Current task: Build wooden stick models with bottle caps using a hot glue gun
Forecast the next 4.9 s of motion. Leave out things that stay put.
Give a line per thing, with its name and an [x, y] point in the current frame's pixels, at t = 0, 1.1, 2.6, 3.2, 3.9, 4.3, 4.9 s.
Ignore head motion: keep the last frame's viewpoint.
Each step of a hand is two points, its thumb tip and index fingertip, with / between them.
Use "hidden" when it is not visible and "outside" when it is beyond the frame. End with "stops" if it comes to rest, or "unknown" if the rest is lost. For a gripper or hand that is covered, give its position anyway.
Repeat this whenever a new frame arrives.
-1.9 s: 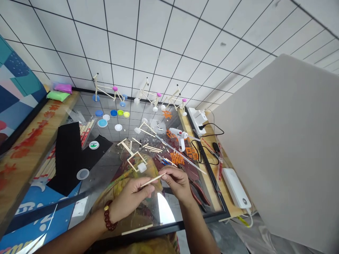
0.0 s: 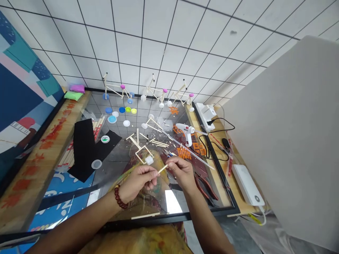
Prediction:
thin wooden stick: [162, 169] [155, 161] stops
left hand: [162, 173]/[159, 181] [123, 140]/[130, 136] [128, 144]/[137, 142] [128, 144]/[137, 142] [129, 146]/[138, 146] stops
right hand: [168, 163]/[166, 166] [132, 133]/[138, 136] [138, 144]/[140, 144] [138, 145]/[139, 143] [137, 144]/[140, 148] [137, 144]/[140, 148] [138, 146]/[138, 146]

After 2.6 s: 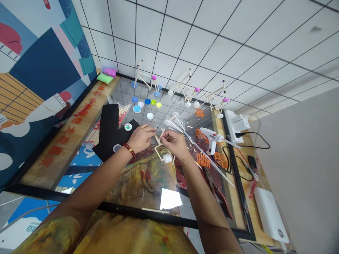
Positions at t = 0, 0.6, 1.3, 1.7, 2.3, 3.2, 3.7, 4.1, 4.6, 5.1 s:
left hand: [149, 136]/[157, 136] [149, 136]/[157, 137] [149, 138]/[158, 140] [149, 138]/[158, 140] [150, 138]/[158, 140] [149, 136]/[160, 135] [150, 137]/[161, 135] [153, 138]/[162, 134] [155, 141]/[164, 136] [160, 139]/[163, 137]
right hand: [160, 138]/[162, 139] [161, 139]/[161, 138] [160, 138]/[161, 143] [159, 139]/[161, 143] [159, 140]/[159, 140] [196, 145]/[193, 142] [161, 133]/[161, 127] [162, 135]/[159, 130] [167, 139]/[161, 131] [162, 135]/[158, 133]

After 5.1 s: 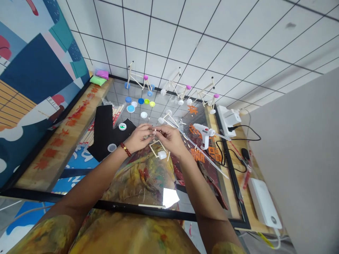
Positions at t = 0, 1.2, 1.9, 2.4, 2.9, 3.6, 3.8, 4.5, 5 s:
thin wooden stick: [169, 157] [169, 157] [169, 157] [169, 157] [169, 157] [169, 157] [169, 157] [169, 157] [184, 150]
left hand: [154, 136]/[157, 135] [153, 136]/[157, 133] [145, 138]/[157, 134] [143, 137]/[156, 131] [142, 134]/[154, 128] [141, 134]/[153, 127] stops
right hand: [155, 132]/[151, 131] [156, 131]/[153, 133] [156, 132]/[153, 133] [167, 130]/[167, 121] [195, 142]/[192, 140] [190, 146]/[187, 146] [187, 144]/[183, 144] [177, 151]/[167, 148] [182, 153]/[180, 156]

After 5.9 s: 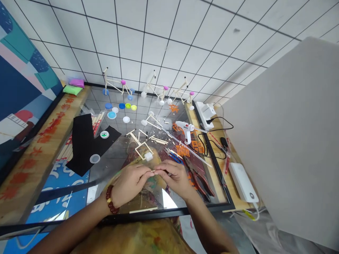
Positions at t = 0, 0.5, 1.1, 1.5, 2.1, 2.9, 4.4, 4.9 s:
thin wooden stick: [154, 171] [152, 165] [148, 162] [151, 166] [181, 155] [140, 141] [141, 145] [140, 145]
thin wooden stick: [143, 210] [143, 210] [143, 210] [143, 210] [179, 157] hidden hidden hidden
left hand: [152, 171]/[153, 177] [151, 171]/[151, 169] [143, 160]/[143, 161] [150, 161]/[149, 162] [172, 146]/[172, 147] [124, 137]/[127, 134] [129, 145]/[134, 136] [129, 145]/[134, 136]
right hand: [157, 170]/[153, 170] [157, 171]/[159, 174] [167, 171]/[165, 170] [159, 211]/[158, 217] [186, 158]/[184, 157] [146, 137]/[145, 139] [147, 146]/[146, 144] [147, 146]/[145, 145]

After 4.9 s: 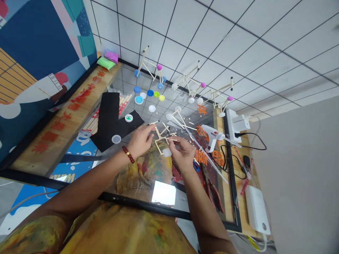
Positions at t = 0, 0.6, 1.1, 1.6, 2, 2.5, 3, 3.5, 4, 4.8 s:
thin wooden stick: [172, 140] [167, 141] [165, 143] [167, 145] [166, 142] [165, 140] stops
left hand: [151, 135]/[158, 127] [151, 135]/[158, 127] [150, 135]/[157, 128] [149, 136]/[157, 132] stops
right hand: [171, 142]/[169, 140] [166, 143]/[170, 135] [165, 142]/[169, 138] [163, 144]/[164, 144] [163, 141]/[161, 142] [165, 140]/[161, 139] [164, 138]/[161, 139] [163, 137]/[161, 139] [163, 137]/[160, 139] [160, 139]/[163, 133]

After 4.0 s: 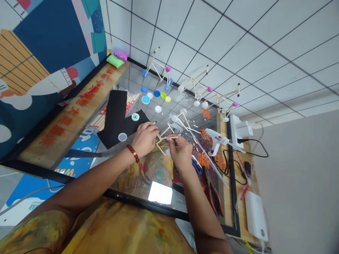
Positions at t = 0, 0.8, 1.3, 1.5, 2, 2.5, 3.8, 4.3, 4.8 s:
left hand: [154, 136]/[161, 134] [154, 136]/[162, 134] [154, 136]/[161, 133] [154, 135]/[161, 133] [154, 136]/[161, 134] [158, 133]/[169, 123] [162, 134]/[164, 136] stops
right hand: [169, 137]/[166, 139] [166, 140]/[168, 134] [167, 143]/[173, 130] [168, 140]/[169, 133] [168, 138]/[164, 140] stops

